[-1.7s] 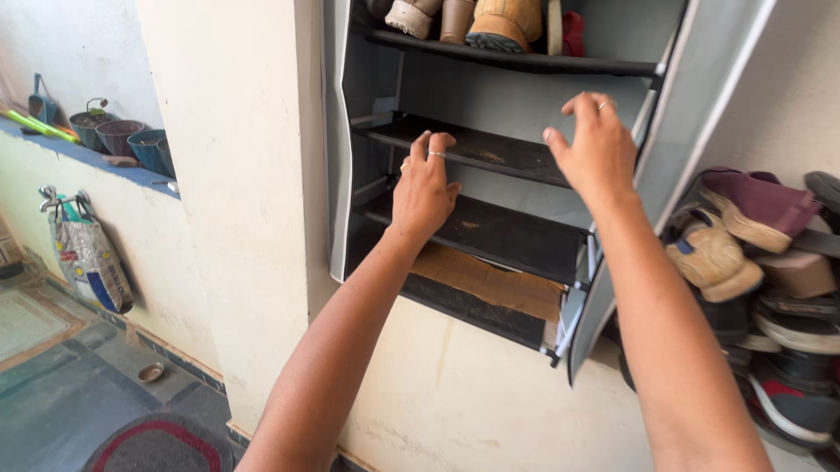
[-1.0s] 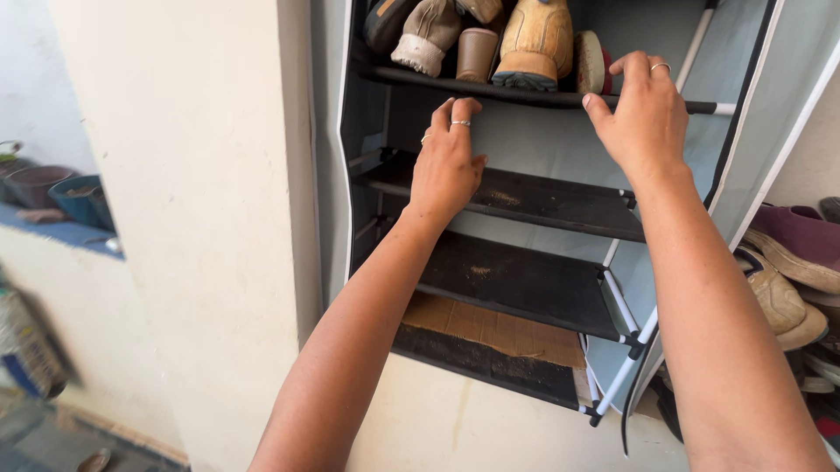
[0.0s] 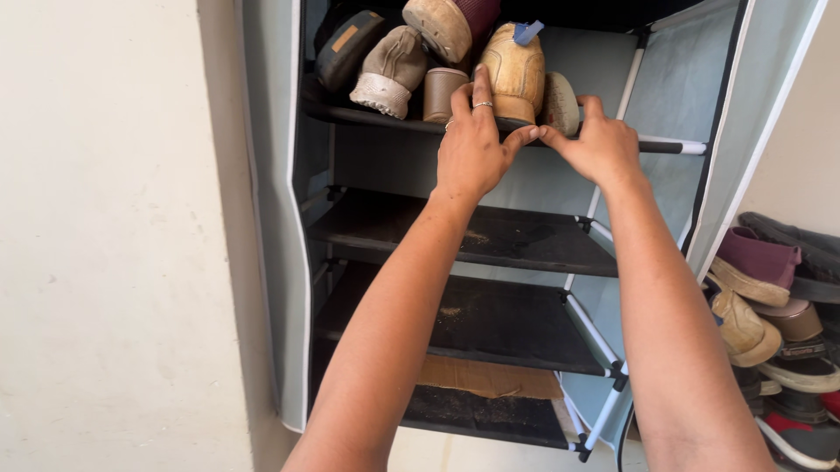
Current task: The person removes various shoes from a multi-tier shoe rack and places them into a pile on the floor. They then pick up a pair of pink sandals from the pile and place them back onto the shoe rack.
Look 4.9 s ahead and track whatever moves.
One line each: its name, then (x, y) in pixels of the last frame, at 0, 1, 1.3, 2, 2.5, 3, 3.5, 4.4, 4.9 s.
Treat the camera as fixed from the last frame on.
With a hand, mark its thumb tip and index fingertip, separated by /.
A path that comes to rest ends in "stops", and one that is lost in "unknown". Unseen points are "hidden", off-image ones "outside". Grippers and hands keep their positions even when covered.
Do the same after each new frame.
tan sneaker with blue heel tab: (513, 72) (514, 76) (517, 73) (522, 68) (545, 50) (536, 54) (533, 56) (533, 59) (536, 77)
red sandal with grey sole: (560, 105) (582, 116) (574, 117) (567, 117) (576, 114) (575, 115) (575, 114) (591, 112) (591, 110)
left hand: (539, 133)/(476, 66) (546, 125)/(466, 70) (540, 123)/(472, 56) (543, 110)/(489, 34) (568, 90)/(510, 23) (569, 102)/outside (564, 112)/(501, 12) (567, 113)/(504, 21) (567, 131)/(513, 38)
right hand: (536, 133)/(582, 106) (591, 139)/(595, 112) (577, 143)/(589, 114) (570, 135)/(580, 119) (572, 135)/(580, 118) (569, 136)/(577, 119) (565, 133)/(576, 119) (595, 137)/(602, 111) (592, 166)/(584, 129)

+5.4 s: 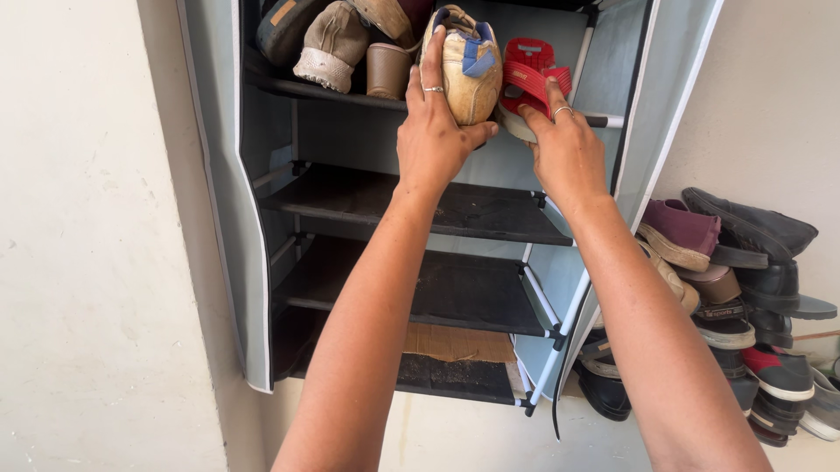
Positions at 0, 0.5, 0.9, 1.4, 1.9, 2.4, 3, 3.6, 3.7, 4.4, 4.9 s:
tan sneaker with blue heel tab: (466, 66) (488, 66) (526, 72) (551, 87) (618, 123) outside outside outside outside outside outside
red sandal with grey sole: (532, 85) (551, 87) (580, 96) (627, 102) (768, 126) outside outside outside outside outside outside
left hand: (497, 135)/(433, 32) (508, 134)/(453, 41) (531, 135)/(483, 32) (542, 144)/(487, 31) (581, 168)/(510, 48) (736, 234)/(715, 85) outside outside outside outside outside
right hand: (539, 144)/(523, 109) (564, 147)/(542, 111) (581, 153)/(565, 120) (626, 158)/(603, 126) (732, 189)/(711, 142) outside outside outside outside outside outside

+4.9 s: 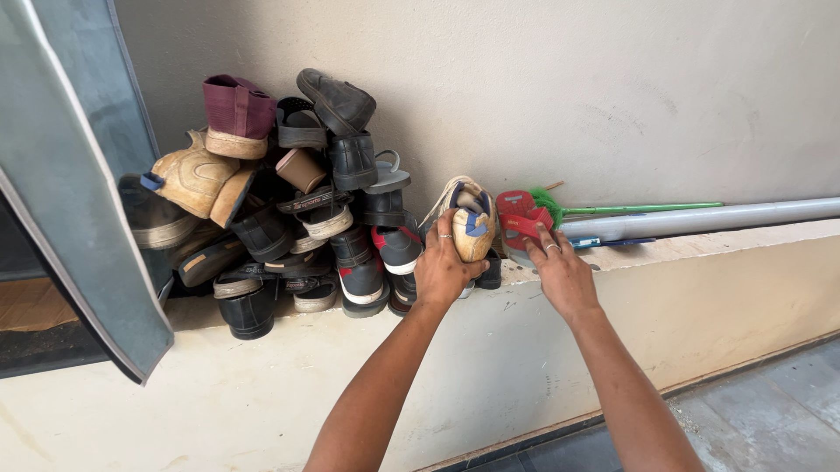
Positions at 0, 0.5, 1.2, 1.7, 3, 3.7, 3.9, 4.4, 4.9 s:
tan sneaker with blue heel tab: (470, 222) (456, 223) (448, 216) (446, 220) (449, 224) (468, 235) stops
red sandal with grey sole: (524, 224) (502, 234) (485, 228) (486, 239) (481, 239) (507, 258) stops
left hand: (488, 270)/(450, 210) (481, 260)/(442, 214) (476, 250)/(442, 211) (475, 252)/(437, 212) (454, 254)/(436, 209) (349, 248)/(333, 217) (288, 250)/(272, 227) (26, 296)/outside outside
right hand: (553, 263)/(529, 241) (529, 267)/(508, 246) (503, 258)/(487, 239) (502, 265)/(495, 246) (483, 256)/(490, 231) (418, 249)/(426, 226) (382, 249)/(390, 226) (241, 260)/(253, 233) (24, 280)/(36, 250)

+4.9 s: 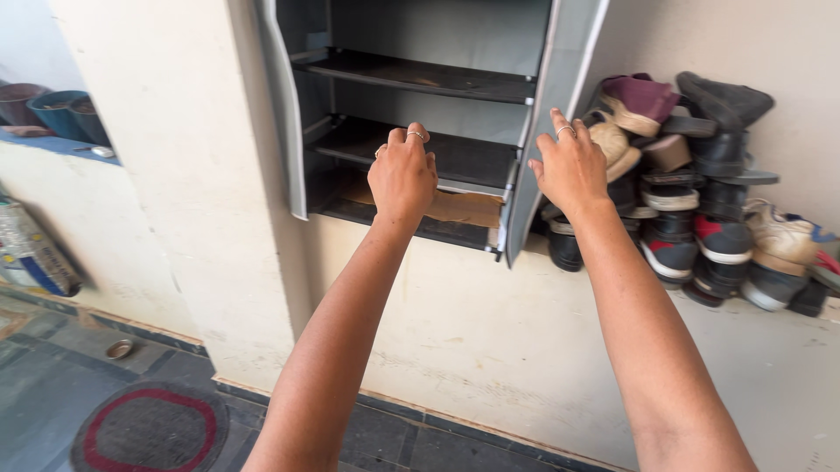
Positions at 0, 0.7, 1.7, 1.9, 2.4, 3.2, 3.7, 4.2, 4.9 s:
left hand: (427, 157)/(420, 137) (323, 126)/(316, 111) (311, 53)/(306, 39) (317, 40)/(311, 26) (332, 4)/outside outside (355, 1)/outside stops
right hand: (533, 165)/(545, 151) (453, 109)/(463, 94) (427, 25)/(434, 12) (416, 15)/(425, 1) outside outside outside (432, 15)/outside (418, 18)/outside

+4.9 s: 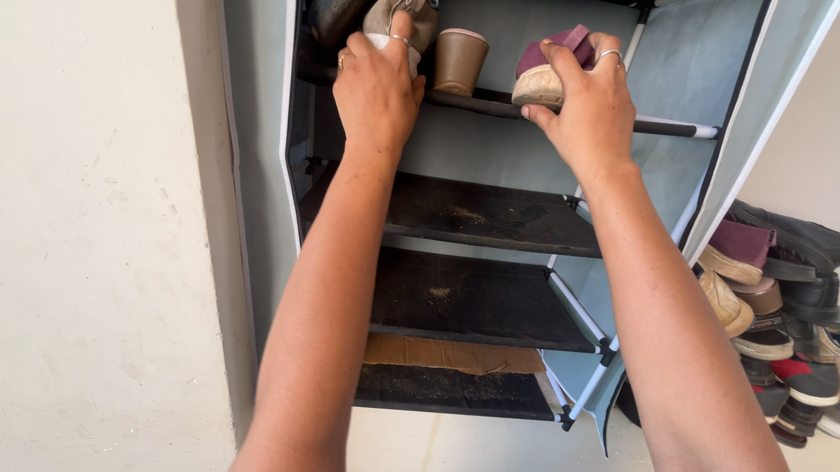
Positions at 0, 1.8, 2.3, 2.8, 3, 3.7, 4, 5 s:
grey-beige sneaker with white sole: (399, 29) hidden hidden outside outside (680, 14) (734, 17) outside
purple sneaker with cream sole: (555, 71) (553, 61) (582, 55) (649, 51) (674, 52) (748, 59) (779, 64) outside
right hand: (525, 115)/(546, 49) (533, 106)/(552, 44) (565, 100)/(592, 39) (630, 103)/(673, 35) (656, 108)/(707, 38) (726, 121)/(811, 53) (757, 130)/outside outside

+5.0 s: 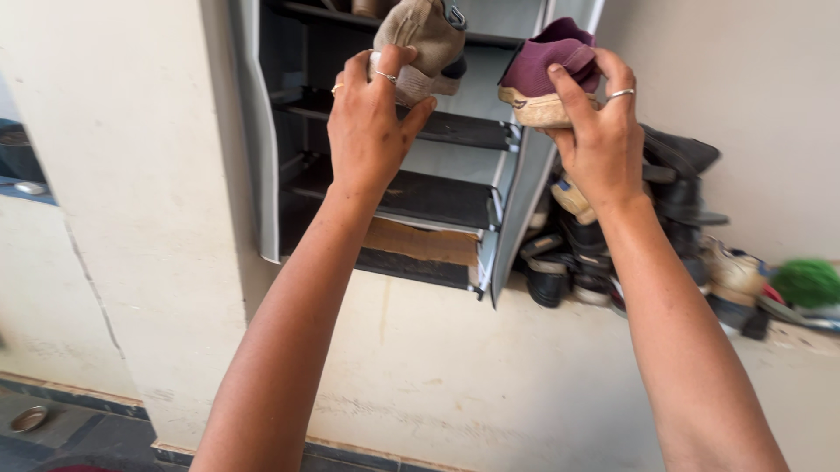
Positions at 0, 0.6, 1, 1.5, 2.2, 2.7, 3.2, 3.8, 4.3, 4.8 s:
grey-beige sneaker with white sole: (423, 47) (525, 86) (621, 109) (711, 135) (761, 183) (748, 209) (717, 216) (687, 228) stops
purple sneaker with cream sole: (550, 76) (656, 127) (748, 141) (812, 168) (823, 204) (797, 230) (747, 243) (733, 268) stops
left hand: (431, 102)/(408, 53) (527, 143)/(511, 95) (617, 163)/(610, 117) (704, 180)/(702, 137) (762, 219)/(753, 186) (755, 240)/(747, 211) (725, 246)/(723, 224) (687, 255)/(686, 241) (672, 268)/(670, 262) (681, 266)/(692, 239)
right hand: (541, 125)/(554, 73) (644, 173)/(653, 122) (730, 187)/(748, 136) (797, 208)/(813, 163) (814, 237)/(821, 204) (789, 258)/(796, 229) (744, 267)/(757, 246) (742, 298)/(752, 276) (738, 297)/(751, 264) (737, 292)/(754, 257)

